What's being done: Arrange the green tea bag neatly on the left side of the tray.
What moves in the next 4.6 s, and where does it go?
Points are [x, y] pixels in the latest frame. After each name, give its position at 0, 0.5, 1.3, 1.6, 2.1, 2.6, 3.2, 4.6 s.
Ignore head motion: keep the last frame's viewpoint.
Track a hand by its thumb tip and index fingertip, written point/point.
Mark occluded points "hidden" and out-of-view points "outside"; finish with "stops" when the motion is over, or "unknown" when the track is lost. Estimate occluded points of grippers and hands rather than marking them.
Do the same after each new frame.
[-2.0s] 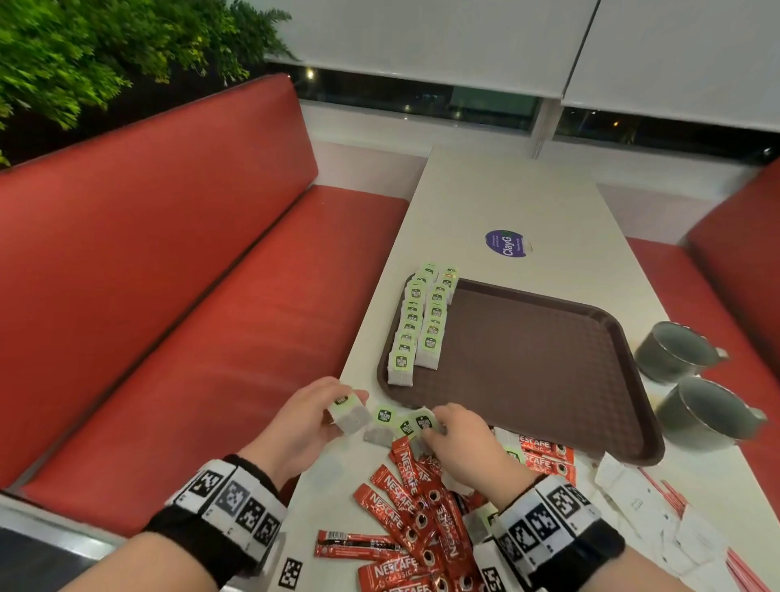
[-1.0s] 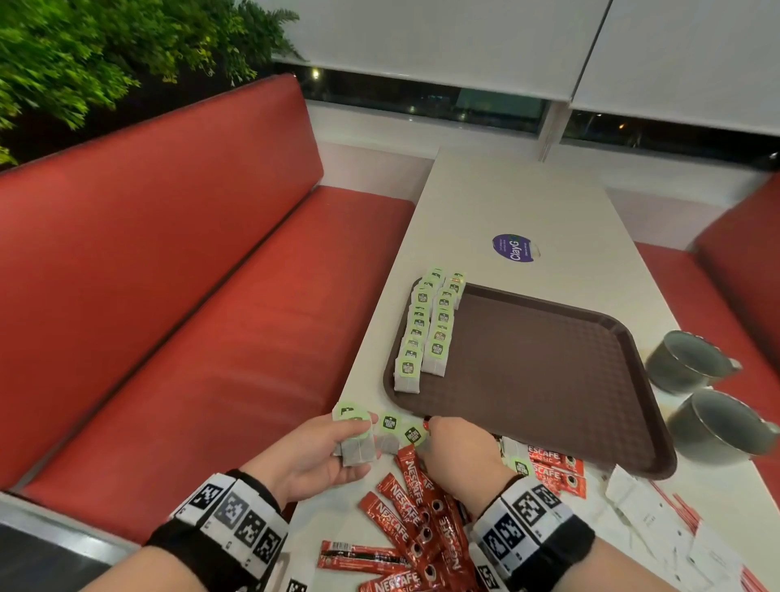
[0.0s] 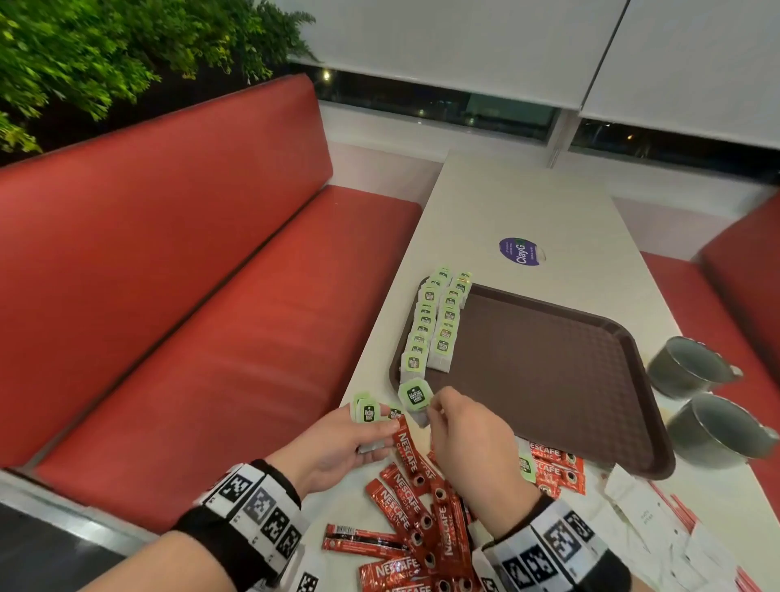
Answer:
green-tagged tea bag: [364, 417] [344, 434] [325, 431] [322, 430] [327, 427] [325, 422] [334, 415] [336, 404]
green-tagged tea bag: [416, 399] [367, 441] [350, 439] [346, 435] [351, 432] [352, 428] [366, 421] [358, 412]
green-tagged tea bag: [395, 416] [393, 417] [387, 414] [383, 418] [447, 359] [441, 359] hidden [437, 371]
left hand: [400, 425]/[399, 412] [369, 425]/[380, 428] [354, 431]/[360, 428] [352, 427]/[356, 424] [354, 425]/[358, 420] [351, 422]/[357, 417] [360, 416]/[367, 410] [360, 409]/[368, 400]
right hand: [430, 400]/[432, 409] [395, 428]/[395, 421] [391, 423]/[398, 423] [397, 425]/[397, 421] [456, 355]/[453, 358] [454, 374]/[453, 374] [419, 369]/[419, 369] [445, 359]/[448, 361]

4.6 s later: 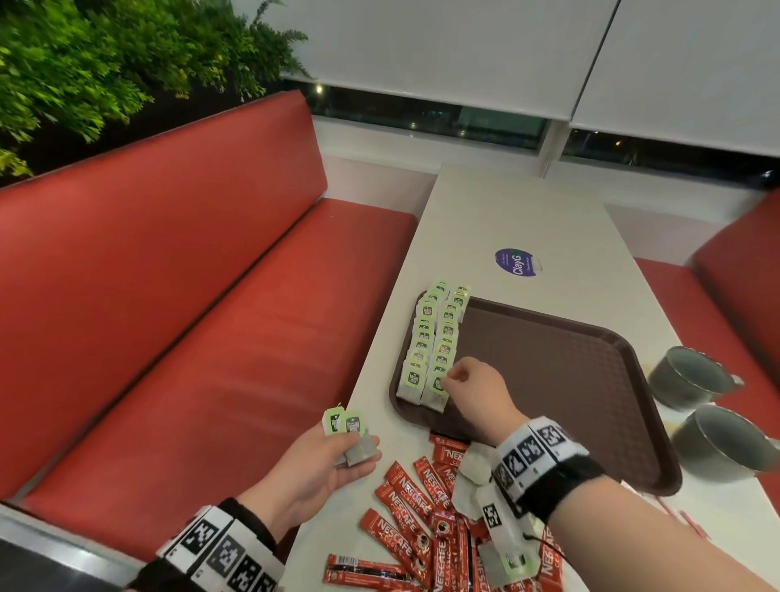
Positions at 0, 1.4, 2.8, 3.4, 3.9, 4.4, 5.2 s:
green-tagged tea bag: [335, 428] [413, 384] stops
green-tagged tea bag: [357, 436] [442, 394] stops
green-tagged tea bag: hidden hidden [469, 494] [469, 494] [479, 500] [519, 499] [467, 497]
green-tagged tea bag: hidden hidden hidden [549, 543] [546, 535] [582, 536] hidden
left hand: [360, 433]/[368, 423] [420, 377]/[414, 375] [407, 373]/[395, 354] [482, 506]/[471, 465] [474, 511]/[474, 499] [527, 466]/[529, 477] [504, 500]/[499, 503]
right hand: [444, 377]/[447, 378] [442, 401]/[454, 402] [467, 376]/[474, 372] [571, 546]/[576, 531] [548, 527]/[546, 520] [583, 525]/[582, 531] [535, 565]/[517, 526]

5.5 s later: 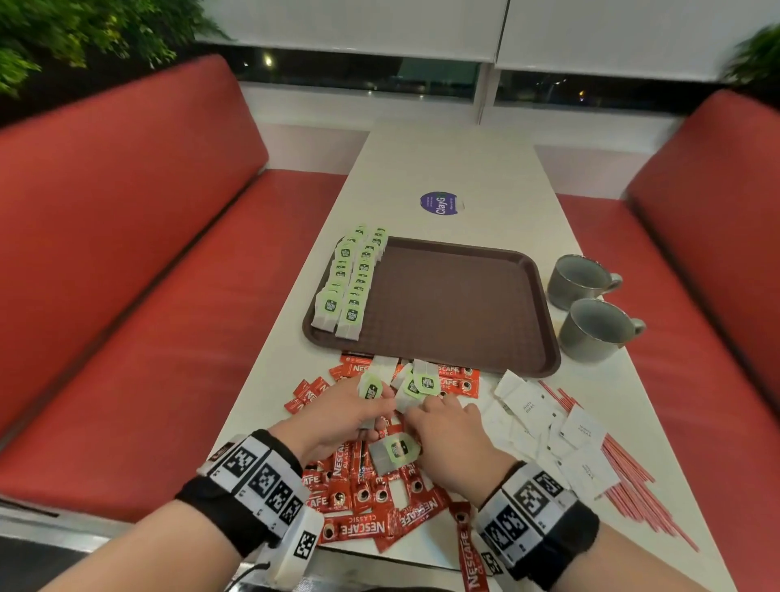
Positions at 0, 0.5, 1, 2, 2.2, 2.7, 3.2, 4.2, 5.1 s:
green-tagged tea bag: [370, 394] [374, 396] [378, 398] [345, 394] [347, 391] [356, 383] [281, 366] [272, 353] [263, 359]
green-tagged tea bag: [394, 452] [402, 446] [391, 400] [347, 390] [350, 388] [357, 380] hidden hidden hidden
green-tagged tea bag: [427, 378] [427, 378] [427, 384] [405, 441] stops
green-tagged tea bag: [409, 391] [409, 391] [409, 391] [407, 393] [418, 398] [390, 373] [332, 319] hidden [335, 314]
left hand: [397, 402]/[398, 399] [403, 456]/[404, 419] [405, 422]/[406, 414] [373, 390]/[372, 392] [375, 379]/[374, 385] [385, 387]/[386, 377] [283, 357]/[295, 360] [274, 350]/[276, 352] [263, 350]/[279, 355]
right hand: [423, 438]/[406, 415] [398, 446]/[402, 419] [415, 391]/[409, 372] [431, 391]/[412, 394] [436, 384]/[408, 388] [407, 372]/[392, 354] [341, 327]/[347, 329] [343, 309]/[344, 311] [334, 329]/[349, 326]

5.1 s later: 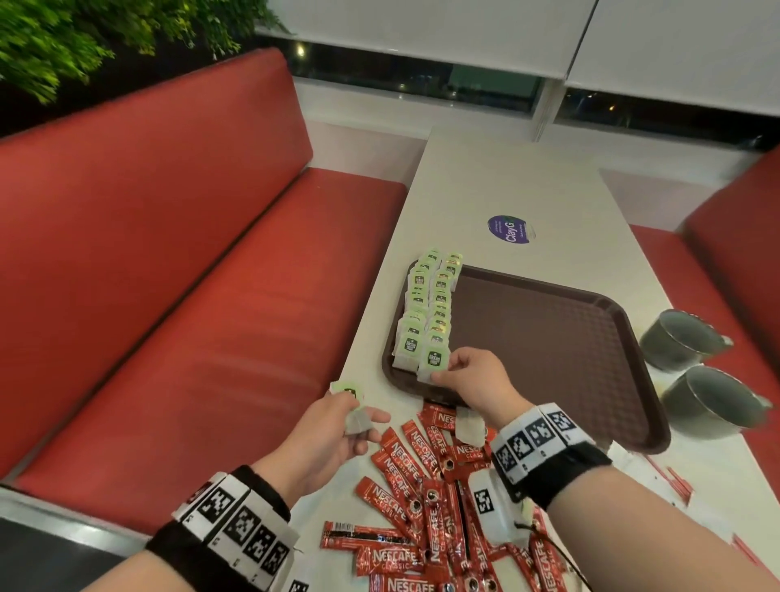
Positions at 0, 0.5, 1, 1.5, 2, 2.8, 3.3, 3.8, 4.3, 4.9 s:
green-tagged tea bag: [352, 408] [350, 408] [372, 387] [392, 345] [407, 351] stops
green-tagged tea bag: hidden hidden [384, 389] [434, 349] [436, 363] stops
green-tagged tea bag: [470, 426] [470, 426] [470, 426] [470, 426] [470, 426] [467, 433] [448, 441] [425, 450] [413, 513] [372, 503]
left hand: [355, 399]/[370, 405] [357, 401]/[363, 403] [389, 385]/[392, 381] [396, 340]/[411, 335] [407, 353]/[397, 351] [402, 353]/[394, 332] [438, 423]/[437, 391] [459, 451]/[469, 454] [444, 503]/[451, 507] [397, 480]/[410, 491]
right hand: [426, 378]/[443, 375] [431, 370]/[446, 367] [441, 354]/[453, 347] [438, 346]/[444, 348] [441, 361]/[448, 359] [448, 408]/[455, 399] [474, 423]/[466, 419] [610, 461]/[601, 445] [555, 512]/[549, 469] [530, 482]/[512, 479]

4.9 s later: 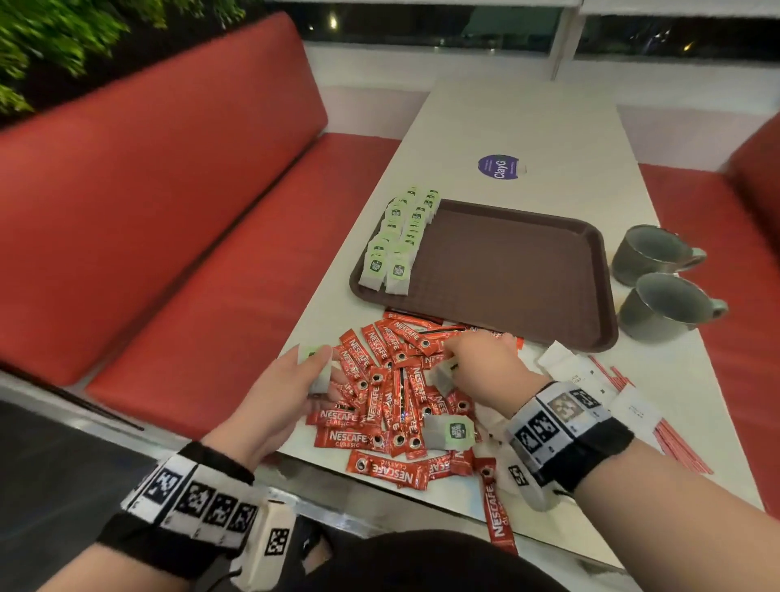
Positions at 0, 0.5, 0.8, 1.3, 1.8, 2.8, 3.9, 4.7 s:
green-tagged tea bag: [448, 432] [443, 431] [440, 430] [444, 411] [439, 341] [397, 282] hidden hidden
green-tagged tea bag: [444, 375] [394, 387] [373, 374] [405, 361] [405, 324] [326, 307] [395, 273] [394, 278]
green-tagged tea bag: [316, 369] [382, 382] [365, 371] [400, 358] [400, 322] [322, 303] [377, 273] [377, 276]
left hand: [329, 345]/[341, 355] [410, 406]/[404, 410] [389, 384]/[393, 384] [428, 384]/[429, 372] [430, 340]/[427, 342] [328, 294]/[335, 304] [378, 262]/[382, 255] [363, 266]/[369, 257]
right hand: [461, 365]/[446, 363] [400, 388]/[389, 380] [452, 423]/[453, 391] [460, 400]/[457, 389] [477, 324]/[484, 309] [403, 284]/[401, 280] [394, 279]/[403, 277] [394, 282]/[407, 277]

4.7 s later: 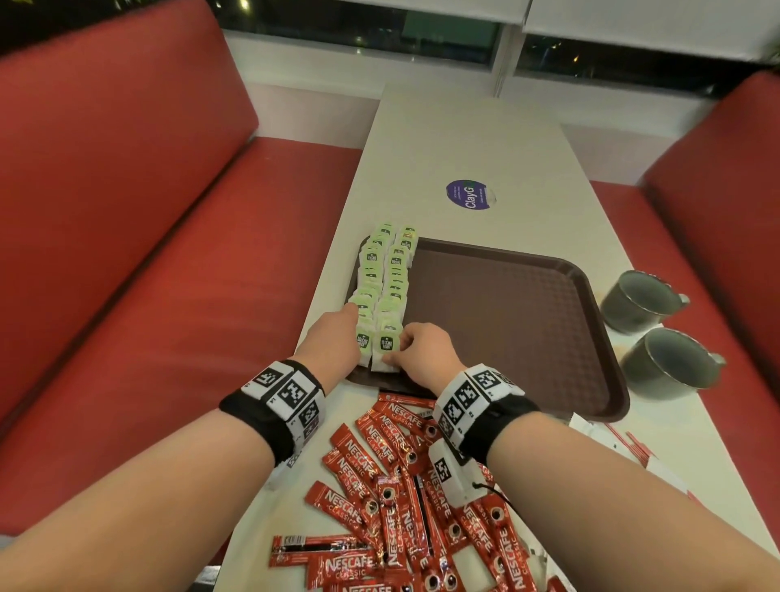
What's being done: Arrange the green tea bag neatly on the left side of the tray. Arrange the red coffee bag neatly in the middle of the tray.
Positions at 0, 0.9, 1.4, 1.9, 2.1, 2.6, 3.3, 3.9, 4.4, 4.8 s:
left hand: [345, 336]/[351, 323] [348, 313]/[342, 303] [351, 315]/[347, 306] [341, 315]/[339, 308] [337, 323]/[337, 317] [332, 340]/[330, 328] outside outside/[388, 551] outside outside
right hand: [384, 353]/[402, 350] [402, 268]/[392, 286] [416, 210]/[397, 238] [434, 240]/[435, 272] [420, 299]/[415, 319] [456, 313]/[455, 329] outside outside outside/[495, 532] [511, 569]/[486, 543]

